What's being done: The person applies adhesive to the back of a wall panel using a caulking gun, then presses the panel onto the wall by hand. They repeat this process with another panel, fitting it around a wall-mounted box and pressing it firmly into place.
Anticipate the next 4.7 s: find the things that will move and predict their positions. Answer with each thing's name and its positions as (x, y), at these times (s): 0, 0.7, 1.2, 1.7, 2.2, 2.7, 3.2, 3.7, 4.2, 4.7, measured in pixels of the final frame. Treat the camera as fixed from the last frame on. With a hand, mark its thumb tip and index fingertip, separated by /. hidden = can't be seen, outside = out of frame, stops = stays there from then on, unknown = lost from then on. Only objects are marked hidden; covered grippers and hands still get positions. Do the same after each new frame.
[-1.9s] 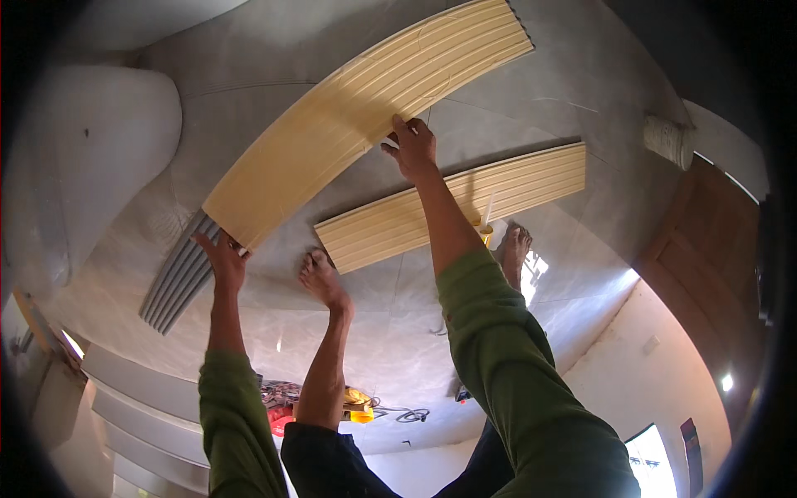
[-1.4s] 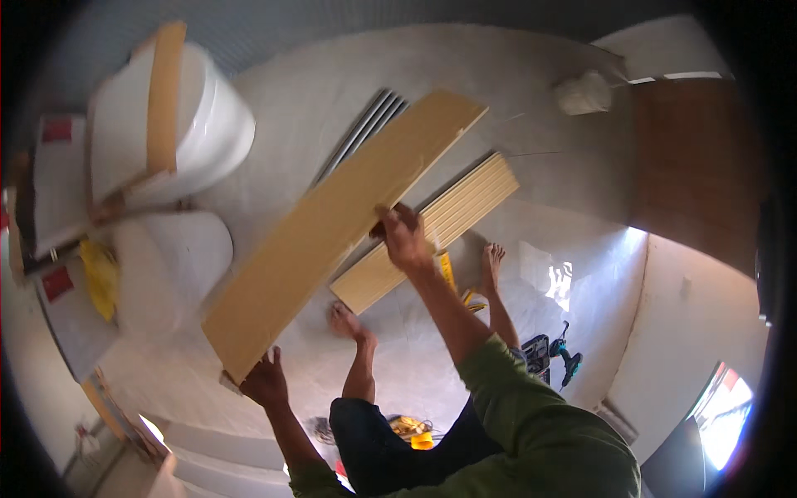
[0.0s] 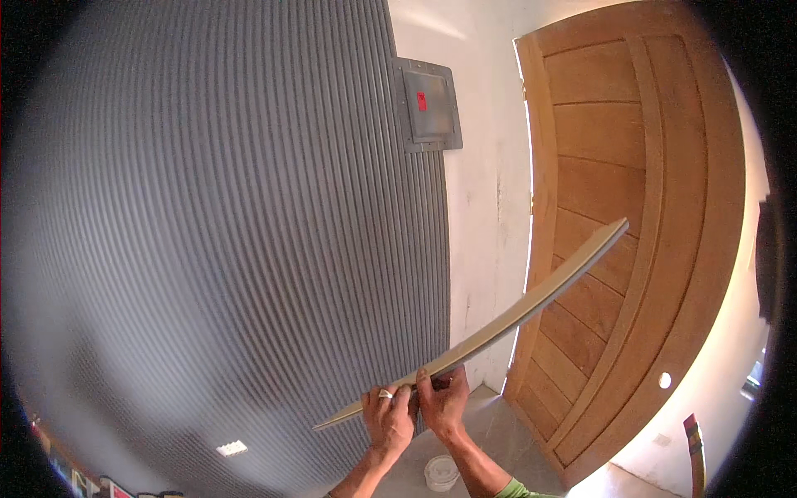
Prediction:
short gray fluted wall panel with tan back: (479, 340) (425, 355) (449, 322) (470, 292) (488, 264) (488, 213) (496, 177) (499, 161) (504, 170) (500, 133)
left hand: (412, 398)/(405, 385) (325, 477)/(310, 473) (349, 497)/(333, 495) (386, 447)/(368, 440) (396, 377)/(393, 364) (385, 346)/(373, 331) (401, 360)/(405, 314) (413, 343)/(414, 305) (417, 337)/(413, 304) (430, 289)/(435, 277)
right hand: (425, 370)/(437, 369) (486, 286)/(491, 280) unknown

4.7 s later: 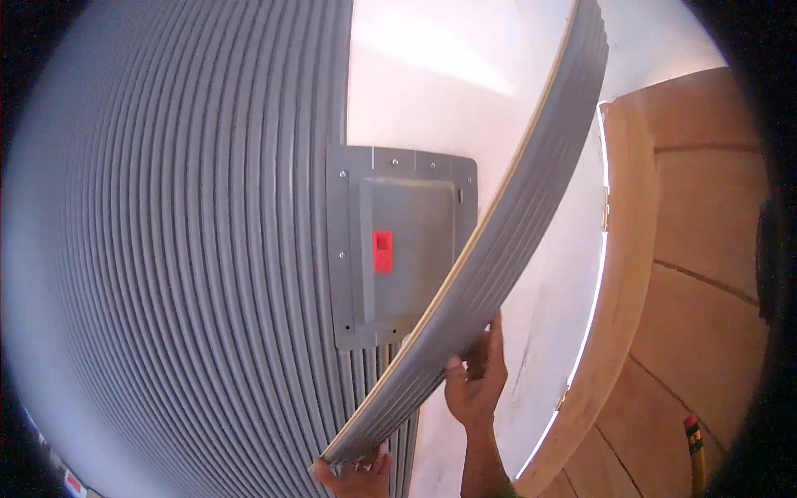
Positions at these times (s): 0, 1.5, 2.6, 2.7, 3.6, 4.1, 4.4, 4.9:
short gray fluted wall panel with tan back: (511, 237) (431, 101) (411, 98) (411, 94) (411, 33) (410, 61) (410, 71) (413, 44)
left hand: (315, 463)/(341, 442) (336, 106)/(307, 91) (376, 86)/(298, 44) (376, 85)/(298, 45) (373, 102)/(321, 65) (369, 102)/(321, 67) (373, 101)/(325, 62) (378, 99)/(334, 75)
right hand: (453, 351)/(495, 308) (481, 4)/(487, 3) (444, 1)/(456, 3) (444, 0)/(457, 2) (446, 13)/(456, 13) (440, 16)/(452, 14) (435, 20)/(448, 19) (449, 25)/(459, 25)

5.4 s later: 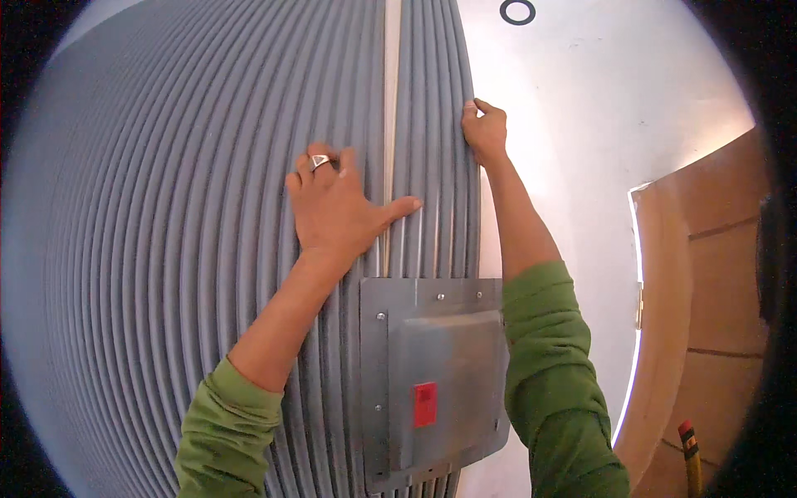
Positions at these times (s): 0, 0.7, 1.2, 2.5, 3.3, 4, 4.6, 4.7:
short gray fluted wall panel with tan back: (433, 118) (427, 119) (423, 125) (430, 203) (424, 176) (418, 160) (425, 201) (419, 200)
left hand: (400, 196)/(344, 157) (401, 204)/(348, 156) (399, 200)/(348, 157) (411, 194)/(332, 142) (386, 194)/(343, 132) unknown
right hand: (467, 100)/(477, 100) (457, 106)/(464, 105) (458, 113)/(463, 111) (543, 175)/(546, 148) (438, 159)/(454, 138) (385, 137)/(408, 109) (394, 155)/(408, 127) (396, 153)/(407, 126)

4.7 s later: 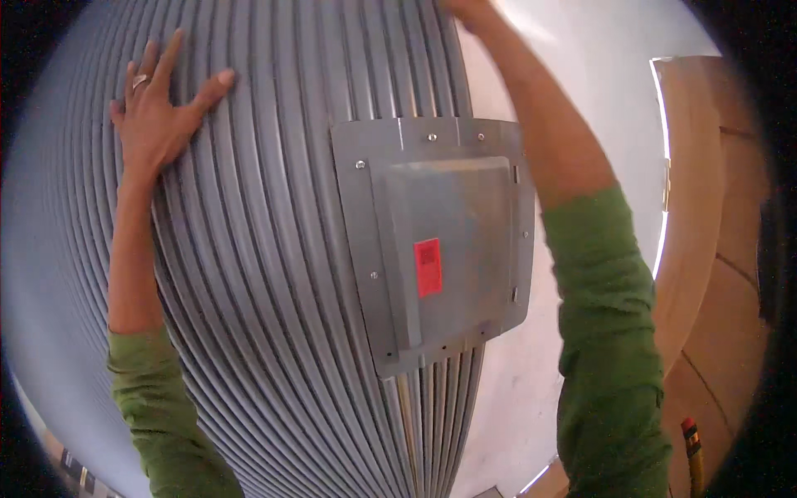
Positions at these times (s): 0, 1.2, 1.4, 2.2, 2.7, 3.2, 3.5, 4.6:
short gray fluted wall panel with tan back: (401, 37) (442, 57) (453, 38) (453, 38) (453, 38) (453, 38) (453, 38) hidden
left hand: (223, 79)/(176, 31) (251, 255)/(187, 211) (249, 250)/(185, 209) (284, 466)/(261, 456) outside outside unknown
right hand: outside (346, 6)/outside (236, 87)/(300, 20) outside outside unknown

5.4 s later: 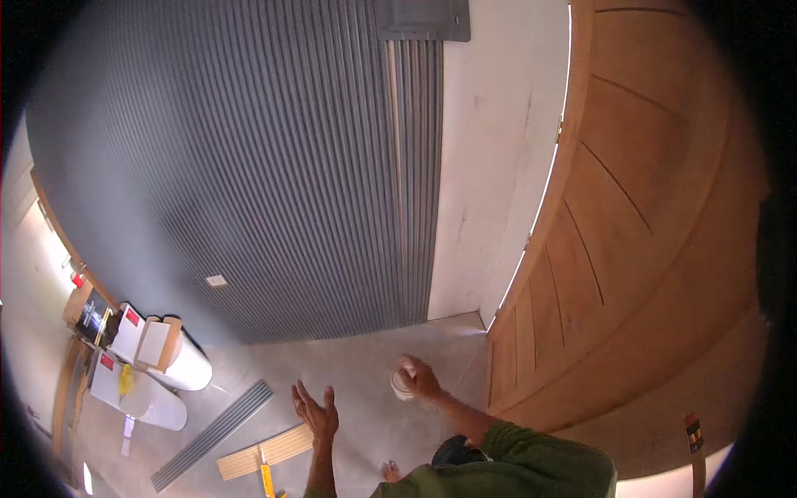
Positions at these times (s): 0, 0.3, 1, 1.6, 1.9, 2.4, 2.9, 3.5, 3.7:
long gray fluted wall panel: (418, 193) (418, 193) (409, 137) (414, 144) (415, 149) (416, 154) (413, 193) (400, 230) (409, 221)
left hand: (330, 387)/(297, 378) (363, 270)/(314, 254) (408, 110)/(353, 101) (402, 108)/(360, 99) (396, 107)/(358, 99) (394, 113)/(356, 106) (421, 143)/(384, 113) (433, 159)/(405, 128) (430, 167)/(402, 130)
right hand: (399, 365)/(402, 355) (439, 248)/(443, 233) (432, 80)/(449, 63) (412, 86)/(424, 64) (424, 97)/(422, 83) (401, 93)/(408, 94) (440, 252)/(435, 249) (413, 246)/(412, 244) (424, 285)/(420, 284)

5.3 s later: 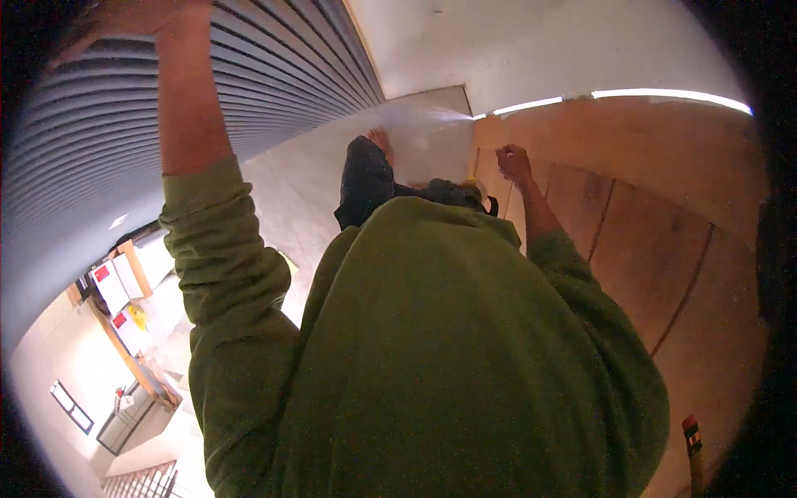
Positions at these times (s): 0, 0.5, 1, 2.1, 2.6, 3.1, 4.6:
long gray fluted wall panel: (330, 44) (330, 44) (330, 44) hidden outside stops
right hand: (491, 146)/(494, 151) (471, 115)/(473, 115) (455, 102)/(485, 78) (290, 109)/(318, 72) (339, 245)/(344, 215) (323, 303)/(325, 284) outside

